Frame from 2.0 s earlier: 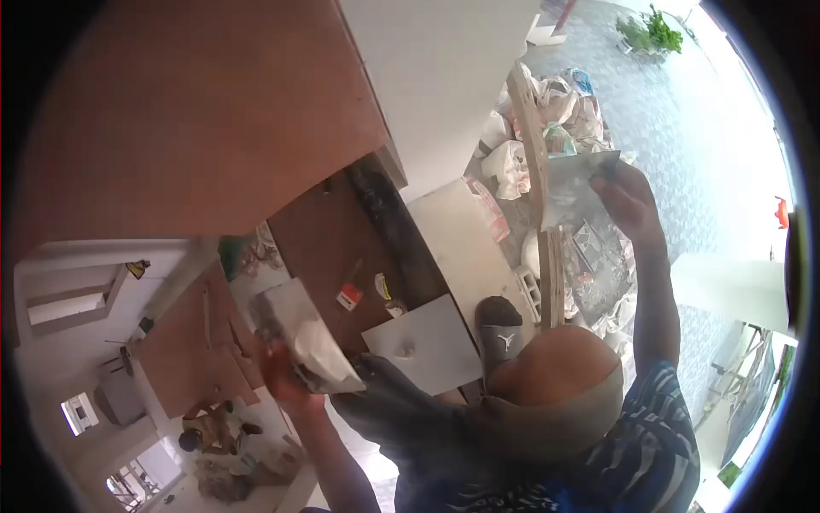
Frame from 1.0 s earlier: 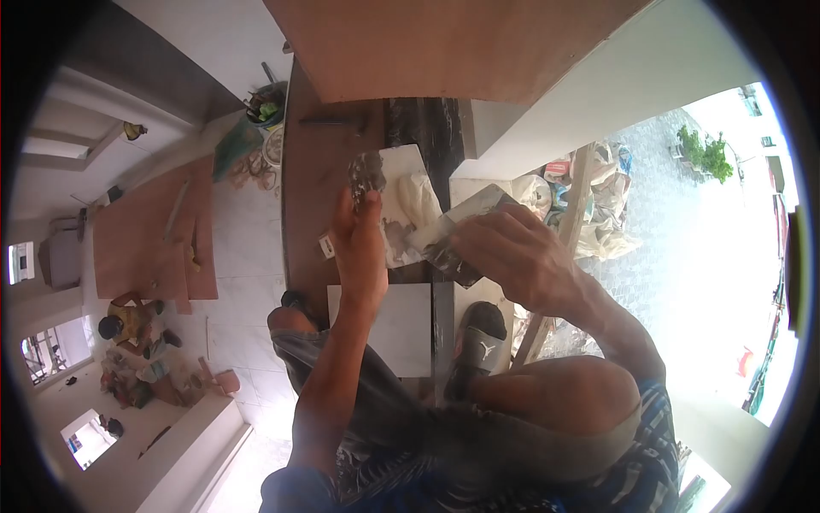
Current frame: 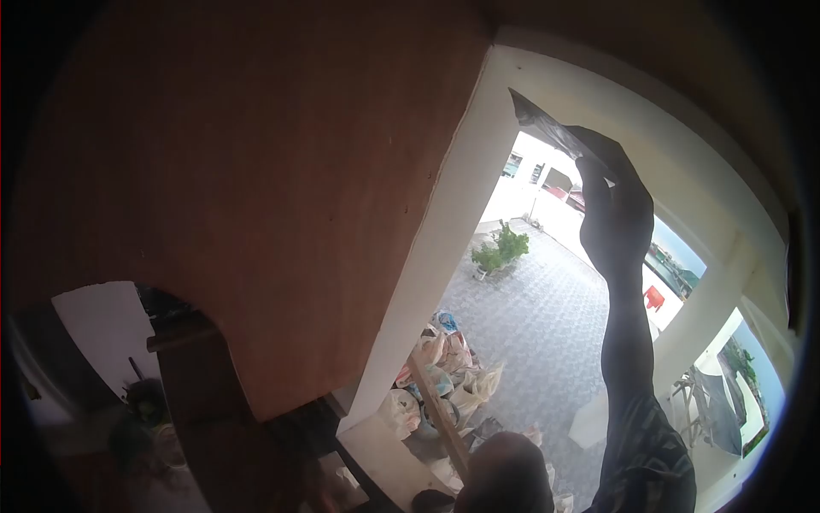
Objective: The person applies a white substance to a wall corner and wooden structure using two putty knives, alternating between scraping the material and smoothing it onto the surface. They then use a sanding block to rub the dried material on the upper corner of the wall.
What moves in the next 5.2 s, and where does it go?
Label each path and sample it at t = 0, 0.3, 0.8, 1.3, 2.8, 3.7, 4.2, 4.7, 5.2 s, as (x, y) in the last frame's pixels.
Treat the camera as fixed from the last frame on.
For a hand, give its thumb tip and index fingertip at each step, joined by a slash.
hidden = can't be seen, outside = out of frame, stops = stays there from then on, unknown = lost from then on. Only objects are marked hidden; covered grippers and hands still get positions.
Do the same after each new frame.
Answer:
wide metal putty blade with dark stains and a lump of white filler: (338, 482) (346, 483) (336, 484) (339, 485) (342, 453) (354, 452) (350, 444) (378, 412) (376, 412)
metal putty scraper with a black grip edge: (553, 132) (541, 87) (531, 67) (519, 64) (531, 82) (516, 96) (470, 158) (450, 379) (433, 417)
left hand: (323, 487)/(322, 477) (321, 474)/(319, 466) (320, 471)/(314, 463) (319, 469)/(311, 461) (304, 461)/(287, 444) (328, 455)/(303, 437) (323, 450)/(302, 437) (348, 411)/(325, 391) (347, 407)/(341, 388)
right hand: (587, 162)/(566, 136) (565, 128)/(552, 86) (564, 111)/(540, 79) (546, 108)/(517, 70) (547, 116)/(537, 77) (524, 123)/(523, 88) (470, 180)/(468, 141) (468, 390)/(450, 377) (453, 424)/(435, 420)

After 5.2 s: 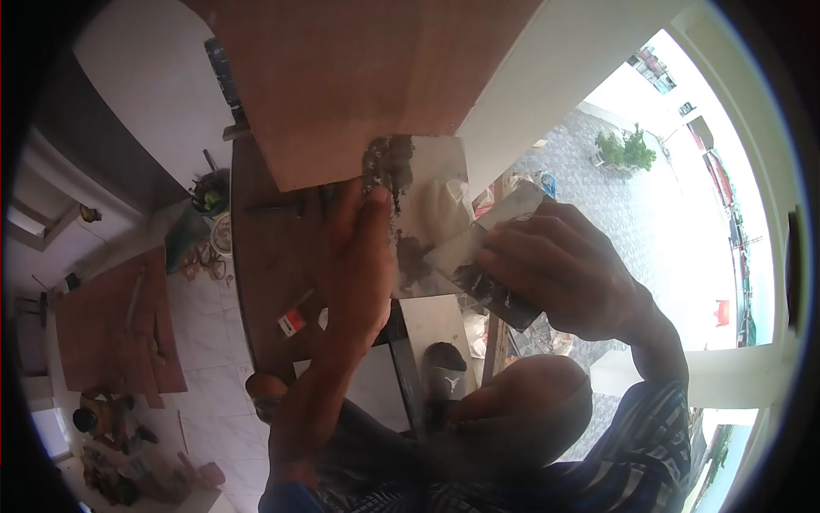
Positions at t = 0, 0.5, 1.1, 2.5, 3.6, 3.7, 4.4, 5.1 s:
wide metal putty blade with dark stains and a lump of white filler: (420, 215) (437, 208) (420, 219) (423, 220) (417, 228) (419, 229) (420, 225) (411, 233)
metal putty scraper with a black grip edge: (493, 254) (596, 188) hidden (594, 42) (480, 251) (485, 252) outside (613, 35)
left hand: (381, 191)/(388, 167) (391, 192)/(388, 161) (378, 198)/(373, 183) (377, 198)/(372, 180) (383, 210)/(394, 219) (386, 211)/(398, 218) (384, 206)/(379, 192) (370, 219)/(373, 213)
right hand: (514, 280)/(494, 259) (649, 199)/(623, 189) unknown

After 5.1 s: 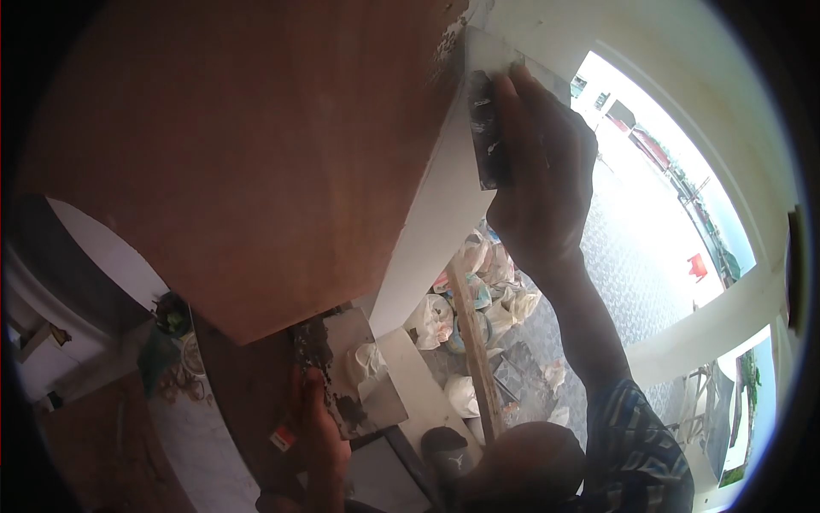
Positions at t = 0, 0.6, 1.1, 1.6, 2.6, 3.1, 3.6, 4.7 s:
metal putty scraper with a black grip edge: (507, 108) (450, 204) (422, 292) (407, 372) (487, 232) (481, 183) (443, 233) (412, 364)
left hand: (307, 371)/(311, 358) (303, 380)/(307, 366) (302, 376)/(302, 358) (314, 370)/(324, 360) (327, 374)/(322, 353) (321, 380)/(320, 367) stops
right hand: (506, 140)/(494, 76) (442, 220)/(431, 192) (427, 312)/(412, 290) (439, 374)/(403, 366) (514, 264)/(506, 223) (489, 210)/(474, 168) (439, 249)/(428, 225) (436, 372)/(410, 360)

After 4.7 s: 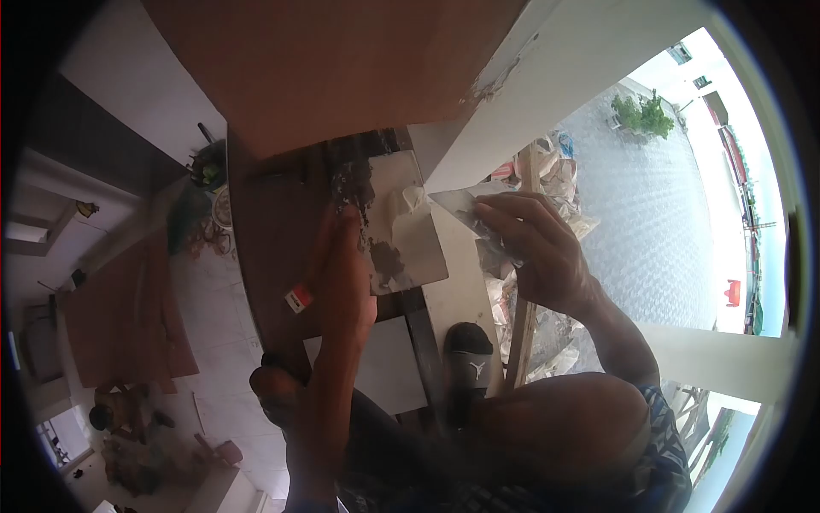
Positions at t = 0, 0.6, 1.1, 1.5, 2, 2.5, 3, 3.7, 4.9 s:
wide metal putty blade with dark stains and a lump of white filler: (392, 223) (398, 221) (413, 211) (428, 205) (418, 197) (413, 193) (410, 198) (411, 202) (412, 219)
metal putty scraper with a black grip edge: (484, 218) (456, 232) (512, 178) (566, 104) (533, 109) (493, 146) (542, 151) (520, 109) (478, 230)
left hand: (348, 212)/(354, 196) (364, 204)/(376, 215) (372, 195)/(385, 202) (388, 188)/(392, 180) (382, 185)/(393, 187) (379, 182)/(389, 176) (377, 184)/(378, 172) (373, 191)/(384, 186) (368, 211)/(383, 201)
right hand: (510, 242)/(486, 208) (495, 251)/(453, 232) (553, 192)/(521, 171) (594, 155)/(575, 88) (524, 137)/(516, 92) (485, 163)/(478, 136) (543, 166)/(552, 125) (510, 128)/(505, 91) (487, 254)/(471, 213)

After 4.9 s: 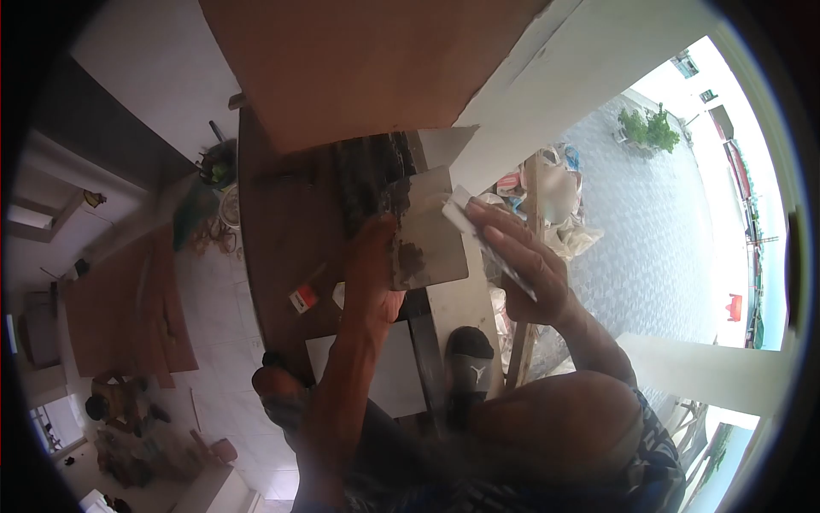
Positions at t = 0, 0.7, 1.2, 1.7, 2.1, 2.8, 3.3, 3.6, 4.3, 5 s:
wide metal putty blade with dark stains and a lump of white filler: (425, 228) (405, 249) (379, 245) (358, 222) (286, 274) (265, 293) (233, 299) (236, 312) (293, 298) (319, 303)
metal putty scraper with a black grip edge: (487, 241) (455, 261) (486, 231) (402, 254) (618, 170) (698, 248) (522, 360) (561, 367) hidden hidden
left hand: (385, 219)/(399, 211) (378, 237)/(392, 227) (343, 237)/(351, 223) (325, 233)/(343, 228) (240, 241)/(268, 235) (231, 267)/(253, 259) (210, 275)/(227, 267) (215, 286)/(234, 282) (256, 288)/(275, 277) (281, 307)/(286, 288)
right hand: (493, 263)/(483, 227) (475, 285)/(446, 269) (504, 251)/(494, 236) (429, 302)/(393, 269) (613, 216)/(625, 145) (689, 287)/(693, 260) (539, 360)/(533, 356) (579, 376)/(570, 366) unknown

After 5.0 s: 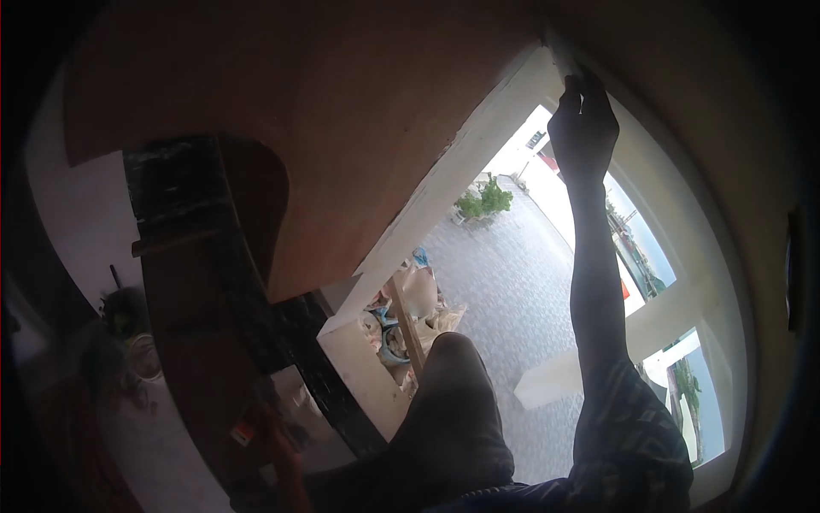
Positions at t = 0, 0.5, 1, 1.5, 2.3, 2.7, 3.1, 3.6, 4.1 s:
wide metal putty blade with dark stains and a lump of white filler: (292, 405) (303, 409) (313, 406) (318, 411) (322, 414) (318, 414) (317, 413) (317, 386) (362, 342)
metal putty scraper with a black grip edge: (565, 62) (555, 67) (507, 115) (455, 173) (401, 251) (380, 276) (370, 288) (389, 317) (403, 366)
left hand: (268, 414)/(262, 403) (280, 417)/(274, 408) (291, 414)/(290, 403) (295, 420)/(290, 408) (294, 420)/(291, 407) (291, 419)/(288, 407) (291, 416)/(287, 405) (292, 393)/(290, 384) (346, 355)/(351, 342)
right hand: (570, 82)/(570, 65) (555, 95)/(547, 66) (528, 148)/(497, 105) (466, 194)/(447, 172) (401, 266)/(395, 242) (382, 291)/(374, 269) (372, 302)/(364, 281) (398, 325)/(391, 319) (419, 389)/(405, 373)

